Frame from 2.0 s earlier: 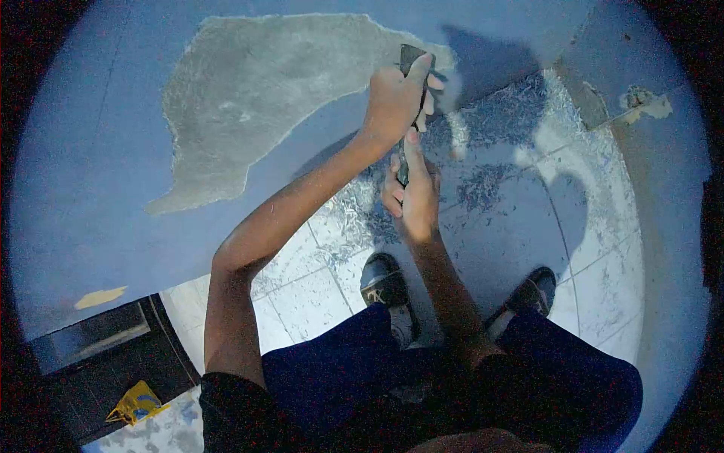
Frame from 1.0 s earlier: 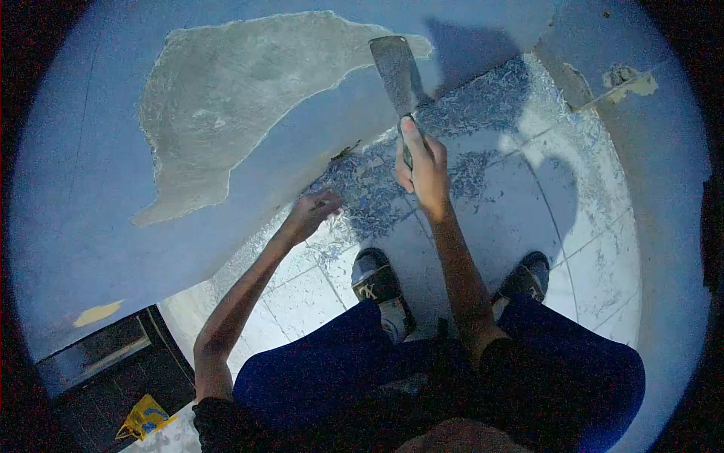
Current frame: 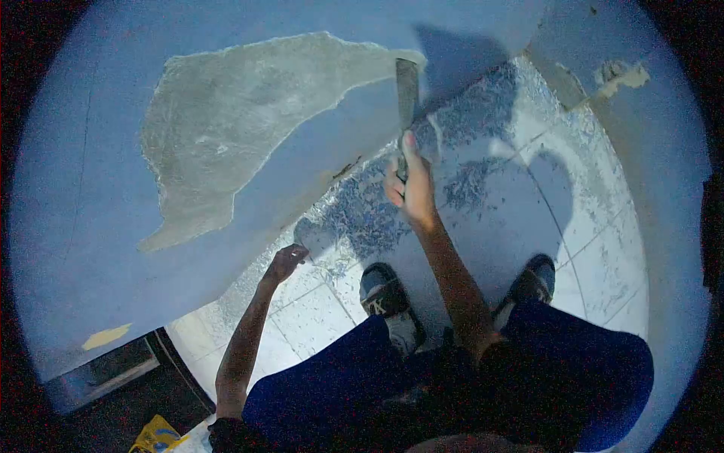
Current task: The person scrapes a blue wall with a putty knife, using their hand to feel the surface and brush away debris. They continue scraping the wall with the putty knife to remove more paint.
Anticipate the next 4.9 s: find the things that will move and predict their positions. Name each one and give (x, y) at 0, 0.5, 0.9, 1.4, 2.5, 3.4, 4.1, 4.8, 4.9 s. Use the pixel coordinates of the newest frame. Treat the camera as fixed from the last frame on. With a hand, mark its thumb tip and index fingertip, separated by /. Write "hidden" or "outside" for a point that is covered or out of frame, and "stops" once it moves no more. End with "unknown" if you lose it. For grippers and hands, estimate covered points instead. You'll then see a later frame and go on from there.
metal putty knife with dark handle: (406, 122) (451, 129) (602, 72) (499, 39) (480, 100) (480, 68) (479, 69) (505, 116) (490, 115)
left hand: (305, 252)/(306, 252) (307, 252)/(308, 251) (308, 247)/(312, 249) (327, 228)/(318, 236) (436, 204)/(424, 188) (405, 63)/(431, 88) (460, 58)/(468, 65) (497, 91)/(497, 101) (491, 89)/(493, 101)
right hand: (415, 133)/(396, 163) (450, 132)/(437, 150) (586, 57)/(559, 56) (493, 80)/(492, 81) (502, 111)/(483, 91) (509, 88)/(494, 61) (503, 86)/(503, 64) (518, 148)/(515, 140) (494, 147)/(490, 146)

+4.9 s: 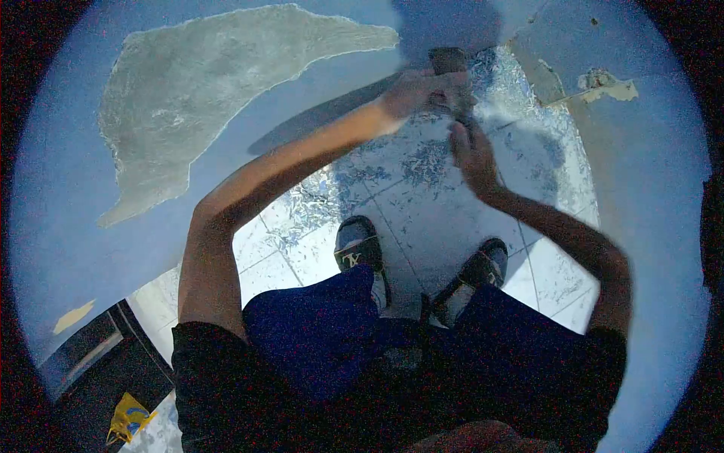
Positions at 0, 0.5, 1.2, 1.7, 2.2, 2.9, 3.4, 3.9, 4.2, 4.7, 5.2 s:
metal putty knife with dark handle: (458, 100) (420, 88) (424, 81) (415, 90) (404, 98) (396, 105) (390, 105) (381, 107) (380, 108) (392, 113) (393, 105)
left hand: (462, 75)/(463, 87) (434, 52)/(437, 77) (437, 50)/(440, 75) (425, 56)/(432, 82) (413, 66)/(419, 93) (419, 73)/(414, 95) (413, 73)/(409, 92) (404, 74)/(398, 95) (403, 76)/(399, 95) (402, 71)/(408, 90) (402, 66)/(414, 83)
right hand: (458, 131)/(455, 129) (413, 100)/(398, 107) (413, 98)/(403, 106) (405, 104)/(400, 105) (389, 115)/(387, 119) (392, 110)/(375, 128) (386, 104)/(366, 119) (375, 107)/(361, 128) (375, 112)/(362, 130) (393, 125)/(373, 143) (388, 135)/(385, 141)

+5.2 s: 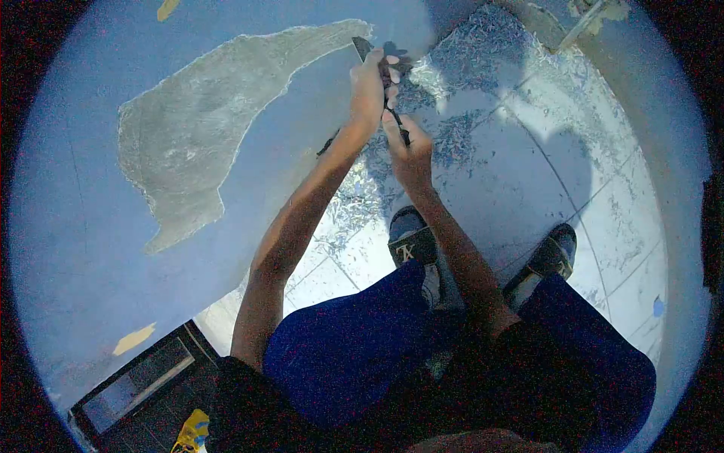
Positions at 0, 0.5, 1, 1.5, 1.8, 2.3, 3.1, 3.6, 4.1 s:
metal putty knife with dark handle: (385, 91) (382, 81) (382, 80) (388, 80) (385, 79) (381, 82) (383, 75) (380, 75) (378, 79)
left hand: (378, 51)/(398, 63) (376, 44)/(397, 59) (376, 38)/(386, 55) (377, 43)/(388, 57) (375, 39)/(389, 57) (372, 41)/(383, 59) (371, 34)/(386, 54) (365, 29)/(379, 48) (366, 28)/(380, 48)
right hand: (388, 121)/(390, 128) (375, 113)/(378, 115) (384, 106)/(388, 108) (386, 108)/(389, 113) (386, 111)/(390, 113) (383, 115)/(388, 118) (385, 108)/(389, 112) (388, 106)/(393, 105) (385, 106)/(391, 105)

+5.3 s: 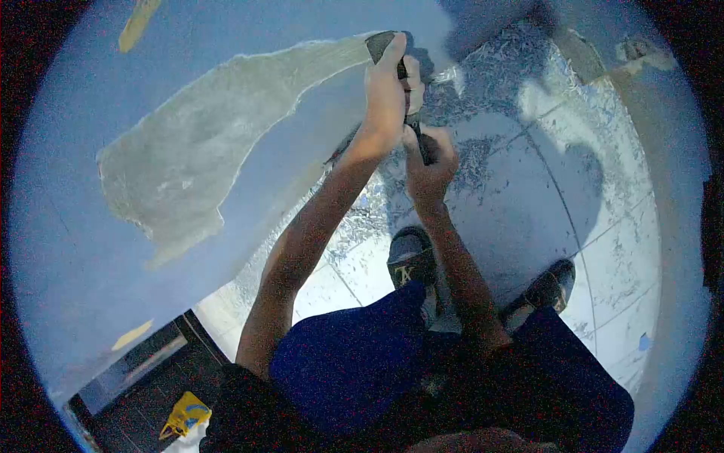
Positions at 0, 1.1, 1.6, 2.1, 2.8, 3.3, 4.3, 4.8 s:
metal putty knife with dark handle: (406, 100) (403, 105) (410, 102) (412, 99) (422, 110) (404, 113) (435, 108) (373, 121)
left hand: (398, 42)/(411, 72) (374, 55)/(414, 79) (381, 47)/(419, 77) (389, 45)/(419, 78) (396, 55)/(434, 81) (378, 138)/(393, 145) (394, 183)/(392, 189) (379, 181)/(374, 167)
right hand: (405, 136)/(414, 134) (407, 139)/(400, 145) (415, 135)/(409, 147) (416, 131)/(412, 145) (436, 133)/(427, 148) (413, 140)/(397, 151) (440, 135)/(424, 152) (374, 136)/(358, 165)

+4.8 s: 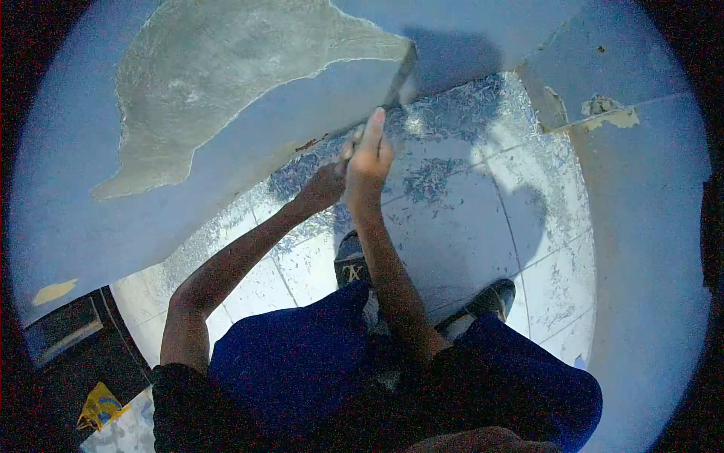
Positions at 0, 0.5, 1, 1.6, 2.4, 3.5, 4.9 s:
metal putty knife with dark handle: (386, 104) (391, 97) (389, 103) (397, 102) (409, 96) (411, 105) (405, 107)
left hand: (349, 175)/(346, 162) (351, 162)/(348, 145) (341, 135)/(352, 139) (414, 52)/(422, 80) (420, 48)/(426, 76) (419, 52)/(428, 76) (418, 60)/(426, 86)
right hand: (383, 116)/(357, 139) (386, 102)/(356, 124) (390, 112)/(359, 123) (392, 128)/(380, 146) (397, 126)/(394, 149) (404, 126)/(394, 147) (400, 130)/(388, 147)

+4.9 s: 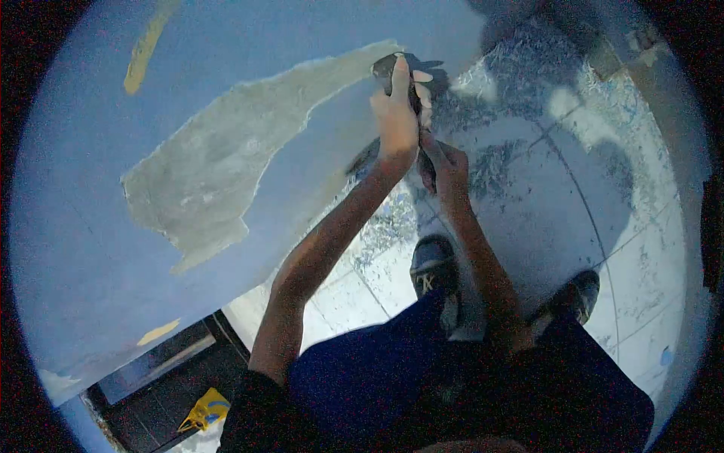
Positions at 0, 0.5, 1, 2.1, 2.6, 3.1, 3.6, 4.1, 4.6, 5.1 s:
metal putty knife with dark handle: (416, 117) (418, 111) (414, 107) (420, 114) (420, 121) (427, 109) (427, 104) (425, 102) (425, 113) (430, 113)
left hand: (399, 62)/(428, 84) (397, 53)/(427, 73) (396, 60)/(422, 83) (403, 55)/(427, 78) (404, 60)/(427, 80) (405, 53)/(428, 74) (404, 48)/(425, 68) (407, 50)/(427, 76) (410, 50)/(424, 73) (411, 49)/(431, 76)
right hand: (425, 140)/(419, 161) (424, 141)/(421, 143) (415, 145)/(412, 152) (426, 137)/(426, 159) (431, 138)/(428, 158) (432, 133)/(433, 154) (431, 132)/(435, 150) (436, 131)/(434, 149) (434, 135)/(430, 142) (441, 132)/(441, 147)

